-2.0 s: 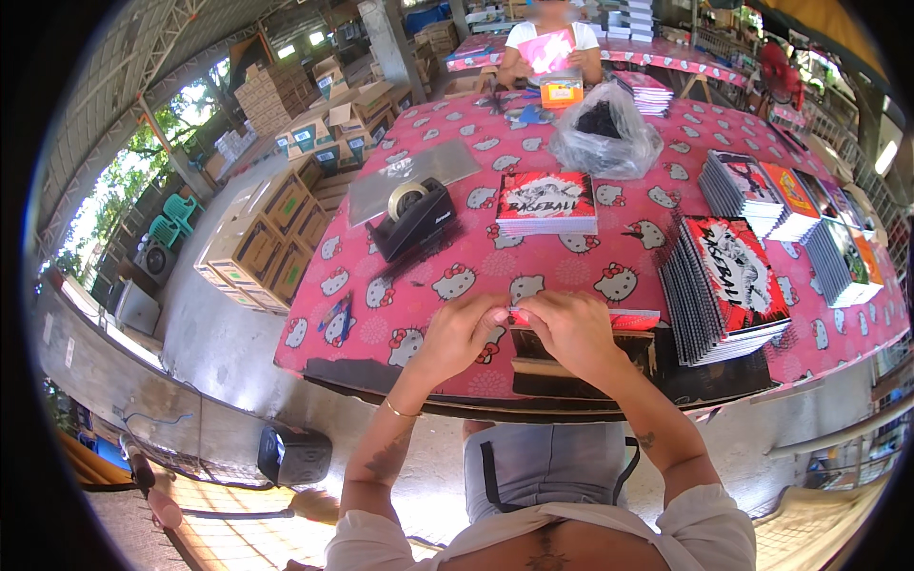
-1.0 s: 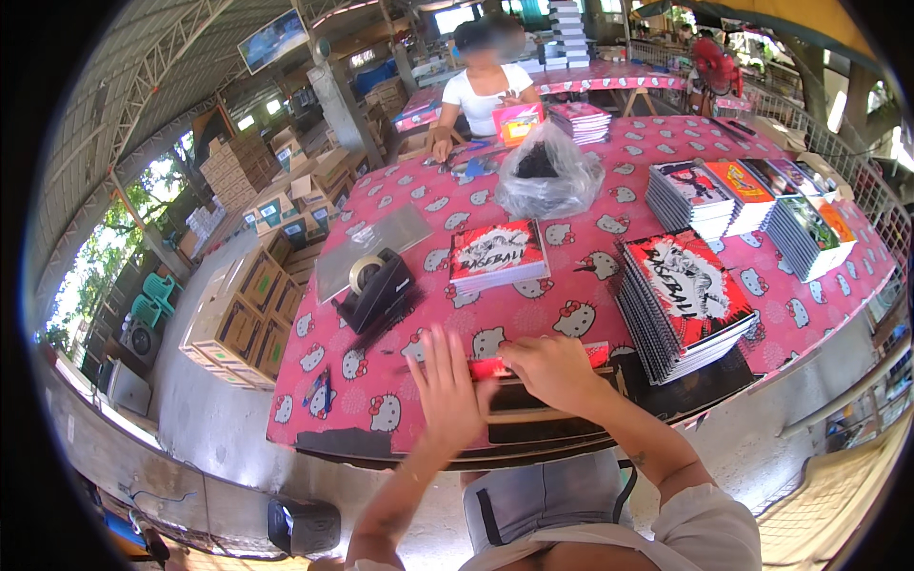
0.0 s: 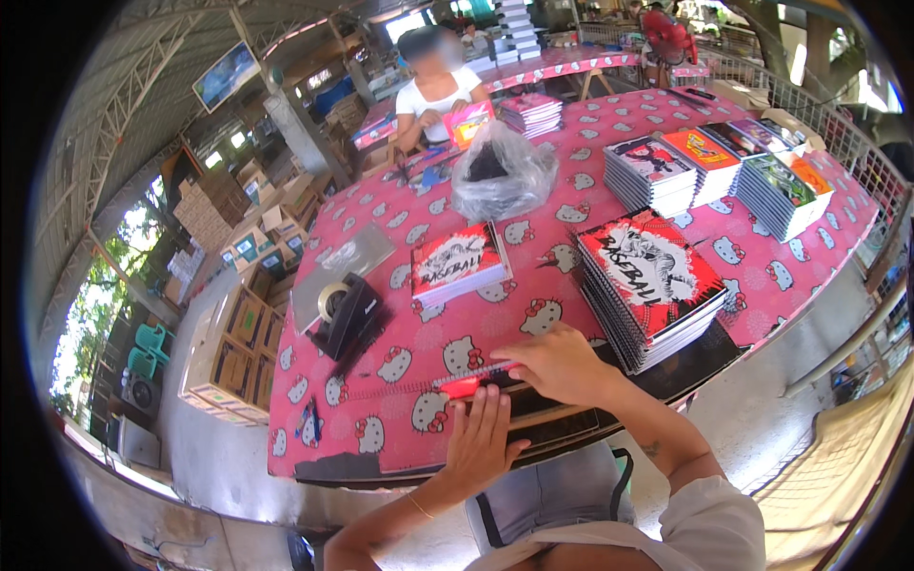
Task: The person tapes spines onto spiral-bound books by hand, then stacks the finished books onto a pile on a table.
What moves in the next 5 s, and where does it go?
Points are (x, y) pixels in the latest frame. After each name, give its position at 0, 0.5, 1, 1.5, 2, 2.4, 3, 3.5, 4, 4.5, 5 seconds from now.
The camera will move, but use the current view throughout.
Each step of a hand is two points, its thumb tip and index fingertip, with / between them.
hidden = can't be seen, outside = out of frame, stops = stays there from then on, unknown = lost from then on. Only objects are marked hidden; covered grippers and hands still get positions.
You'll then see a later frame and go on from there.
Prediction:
red Baseball notebook: (500, 377) (500, 372) (484, 374) (482, 378) (475, 379) (472, 382) (712, 220) (653, 265) stops
red Baseball notebook: (457, 258) (457, 258) (457, 258) (457, 258) (457, 258) (457, 258) (457, 258) (457, 258) (464, 247) (492, 312) (499, 377)
black spiral coil: (428, 384) (468, 374) (476, 368) (477, 372) (472, 375) (466, 376) (714, 206) hidden hidden hidden hidden
dark slotted book holder: (528, 414) (520, 411) (504, 415) (499, 417) (509, 410) stops
left hand: (512, 423)/(482, 371) (517, 400)/(486, 351) (522, 402)/(496, 347) (531, 390)/(497, 338) (527, 374)/(518, 351) (517, 378)/(517, 366) (649, 141)/(621, 99) (633, 229)/(626, 205) (511, 227)/(507, 213) (457, 280)/(467, 259) (484, 391)/(484, 361)
right hand: (512, 373)/(496, 354) (535, 370)/(530, 346) (530, 375)/(526, 347) (528, 383)/(518, 364) (540, 380)/(529, 362) (533, 370)/(543, 359) (695, 310)/(729, 253) (767, 317)/(770, 266) (666, 312)/(675, 286) (555, 342)/(570, 308) (536, 391)/(546, 350)

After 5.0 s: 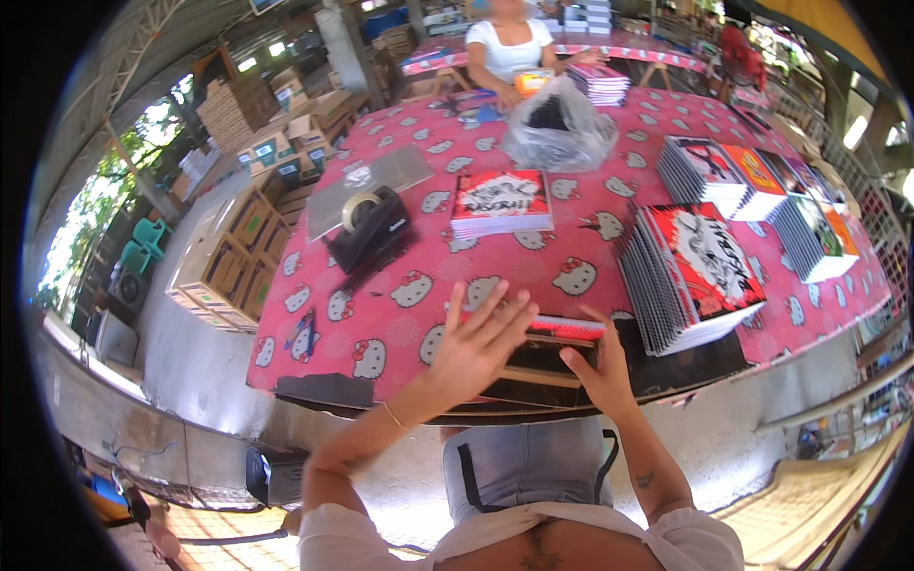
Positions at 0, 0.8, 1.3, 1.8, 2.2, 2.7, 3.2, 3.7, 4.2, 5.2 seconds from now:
red Baseball notebook: (531, 325) (549, 317) (549, 312) (548, 314) (547, 314) (550, 312) (552, 311) (550, 312) (550, 308) (535, 312)
black spiral coil: hidden (385, 264) (415, 335) (416, 326) (412, 309) (407, 297) (426, 298) (451, 297) (455, 296) (506, 305)
left hand: (516, 336)/(528, 304) (406, 275)/(404, 259) (458, 329)/(458, 315) (454, 310)/(451, 321) (474, 317)/(470, 299) (497, 313)/(483, 297) (511, 343)/(475, 290) (515, 336)/(488, 275) (529, 324)/(509, 261) (548, 337)/(522, 272)
right hand: (565, 349)/(583, 311) (581, 329)/(609, 284) (494, 317)/(493, 307) (491, 317)/(492, 309) (502, 314)/(502, 304) (531, 309)/(528, 304) (530, 312)/(530, 309) (558, 317)/(551, 302) (553, 311)/(548, 300) (556, 322)/(557, 306)

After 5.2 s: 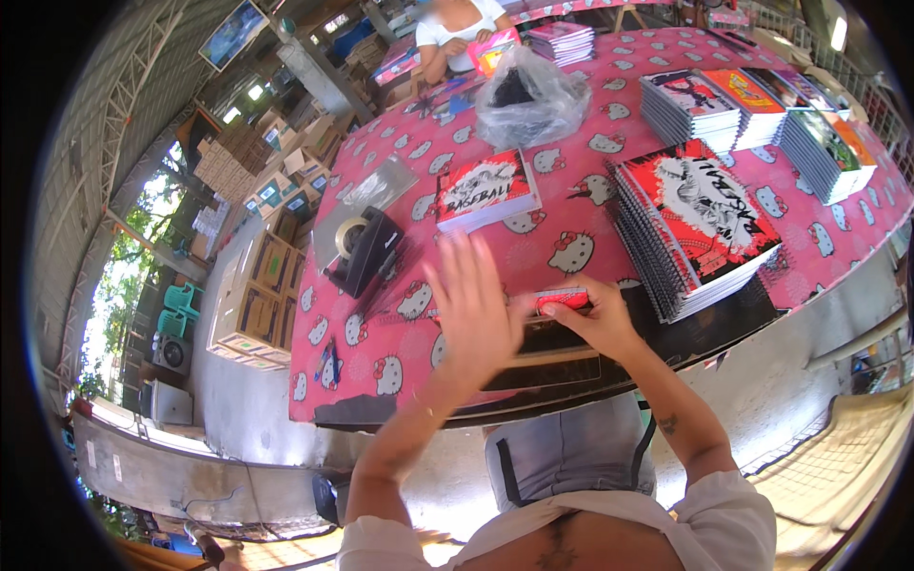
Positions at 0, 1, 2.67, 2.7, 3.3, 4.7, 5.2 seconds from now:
red Baseball notebook: (521, 305) (497, 314) (695, 202) stops
red Baseball notebook: (483, 184) (483, 184) (492, 195) (509, 206) (520, 283) (522, 313) (528, 308)
black spiral coil: hidden hidden hidden hidden hidden (398, 338) (413, 357)
left hand: (546, 325)/(500, 267) (545, 306)/(537, 288) (456, 193)/(463, 178) (463, 200)/(471, 184) (440, 281)/(445, 264) (421, 326)/(419, 314) (438, 341)/(431, 331)
right hand: (547, 310)/(547, 293) (566, 300)/(558, 286) (601, 334)/(616, 260) (597, 317)/(618, 245) (562, 305)/(568, 282) (475, 342)/(465, 319) (466, 326)/(467, 318)

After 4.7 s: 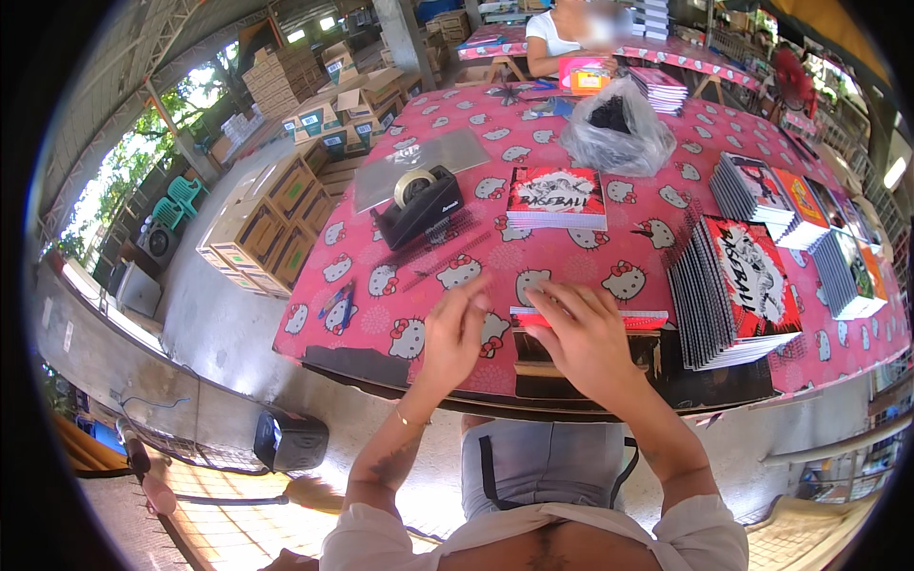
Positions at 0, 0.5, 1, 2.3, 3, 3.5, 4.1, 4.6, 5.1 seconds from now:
red Baseball notebook: (588, 318) (590, 316) (590, 316) (600, 316) (596, 314) (587, 321) (556, 316) stops
black spiral coil: (454, 303) (464, 326) (453, 319) (478, 306) (512, 301) (554, 309) (544, 302) stops
dark slotted book holder: (586, 365) (586, 365) (586, 365) (586, 365) (586, 365) (596, 367) (570, 363) (563, 361) (559, 357)
left hand: (484, 298)/(486, 286) (494, 319)/(493, 306) (509, 323)/(511, 304) (548, 340)/(523, 282) (580, 345)/(564, 280) (587, 338)/(582, 295) (595, 339)/(579, 274) (611, 343)/(582, 274) (615, 359)/(597, 288)
right hand: (539, 331)/(540, 306) (531, 313)/(535, 306) (531, 317)/(532, 309) (579, 320)/(577, 311) (597, 326)/(594, 304) (608, 336)/(610, 320) (601, 338)/(597, 323) (596, 337)/(595, 319) (596, 336)/(597, 314)

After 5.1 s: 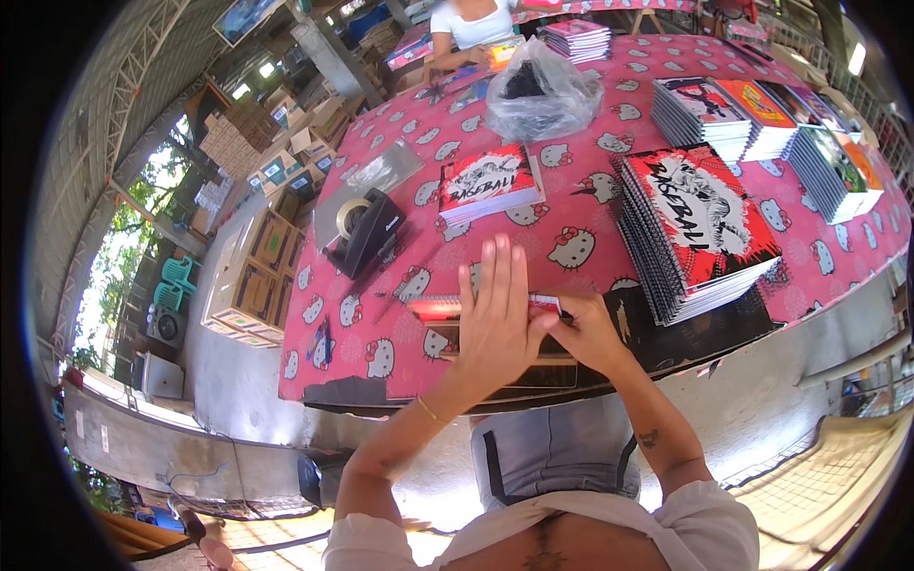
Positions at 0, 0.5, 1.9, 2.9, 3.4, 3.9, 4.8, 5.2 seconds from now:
red Baseball notebook: (486, 308) (480, 308) (728, 179) (704, 207) stops
red Baseball notebook: (487, 177) (487, 177) (487, 177) (482, 182) (490, 207) (525, 284) (504, 306) (504, 306)
stack of unbound Baseball notebooks: hidden hidden hidden hidden hidden (454, 189) (491, 186) (496, 228)
left hand: (560, 337)/(520, 270) (548, 333)/(520, 279) (713, 125)/(708, 77) (470, 219)/(477, 203) (464, 195)/(476, 175) (491, 283)/(502, 260) (471, 210)/(459, 204) (438, 249)/(423, 235)
right hand: (536, 318)/(531, 295) (540, 314)/(538, 292) (855, 249)/(852, 197) (632, 305)/(648, 270) (575, 288)/(599, 242) (560, 314)/(571, 291) (523, 198)/(545, 173) (537, 238)/(554, 199)

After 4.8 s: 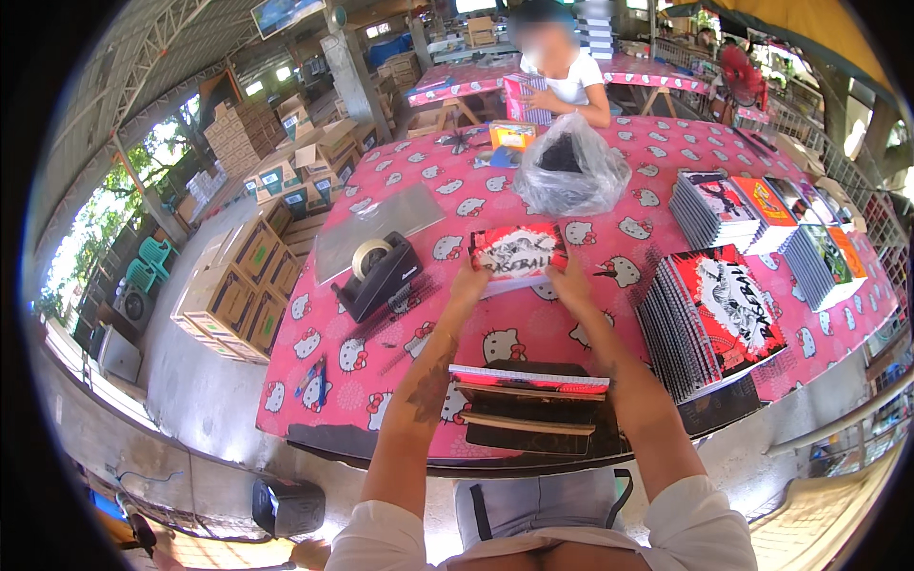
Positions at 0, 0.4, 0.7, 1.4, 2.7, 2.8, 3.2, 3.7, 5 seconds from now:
red Baseball notebook: (528, 380) (528, 380) (546, 377) (563, 397) (560, 395) (559, 395) (561, 397) (560, 399) (555, 379)
stack of unbound Baseball notebooks: (517, 254) (533, 298) stops
black spiral coil: hidden hidden (402, 313) (439, 410) (428, 406) (425, 406) (429, 406) (442, 405) (473, 379)
dark slotted book holder: (528, 414) (528, 414) (545, 421) (561, 439) stops
left hand: (489, 273)/(476, 263) (455, 308)/(441, 290) (427, 330)/(420, 320) (468, 413)/(465, 398) (471, 408)/(472, 393) (471, 406)/(470, 392) (487, 411)/(484, 393) (493, 406)/(489, 390) (535, 407)/(510, 348)
right hand: (545, 270)/(567, 248) (574, 319)/(591, 283) (517, 389)/(514, 369) (501, 405)/(500, 397) (489, 409)/(492, 399) (490, 408)/(494, 399) (533, 411)/(530, 393) (534, 410)/(532, 400) (557, 400)/(548, 380)

